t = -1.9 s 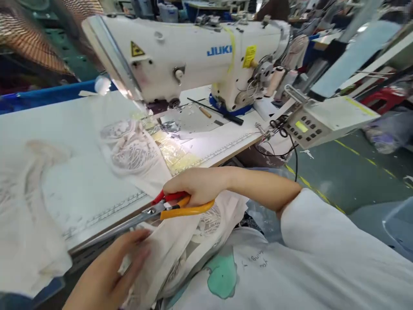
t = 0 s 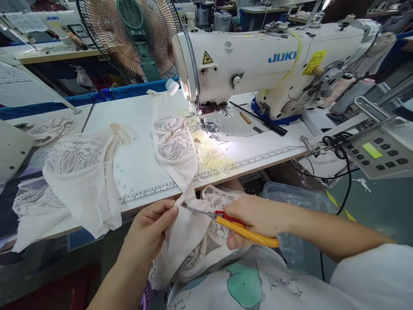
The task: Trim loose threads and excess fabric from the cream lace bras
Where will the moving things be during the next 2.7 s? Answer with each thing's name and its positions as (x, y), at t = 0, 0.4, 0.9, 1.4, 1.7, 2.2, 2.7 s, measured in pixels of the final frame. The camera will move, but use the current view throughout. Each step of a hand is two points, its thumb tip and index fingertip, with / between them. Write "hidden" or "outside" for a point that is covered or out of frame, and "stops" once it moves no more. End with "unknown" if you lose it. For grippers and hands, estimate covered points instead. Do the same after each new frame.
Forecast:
orange and red handled scissors: (226, 220) (217, 220) (228, 190) (225, 192) (264, 178) (222, 214) (234, 213)
cream lace bra: (187, 241) (184, 244) (194, 241) (205, 240) (198, 238) (203, 246) (195, 245)
left hand: (183, 210)/(180, 211) (185, 209)/(179, 217) (192, 206)/(187, 202) (198, 215)/(194, 207) (187, 222)/(188, 223) (202, 227)/(205, 230) (164, 219)/(160, 221)
right hand: (225, 245)/(239, 227) (212, 246)/(226, 228) (214, 210)/(224, 201) (218, 204)/(224, 195) (257, 181)/(261, 178) (232, 222)/(232, 215) (237, 226)/(239, 217)

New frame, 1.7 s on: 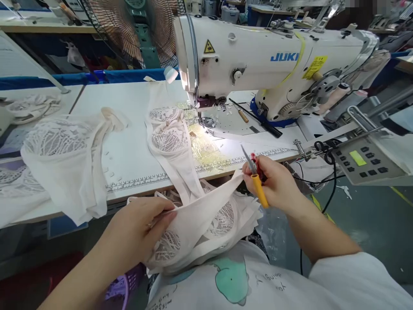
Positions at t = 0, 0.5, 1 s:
orange and red handled scissors: (255, 177) (210, 209) (222, 208)
cream lace bra: (184, 231) (188, 239) (180, 237)
left hand: (174, 215)/(175, 216) (189, 220)/(192, 224) (150, 210)/(146, 211)
right hand: (248, 179)/(252, 176) (220, 217)/(220, 210) (224, 221)/(226, 213)

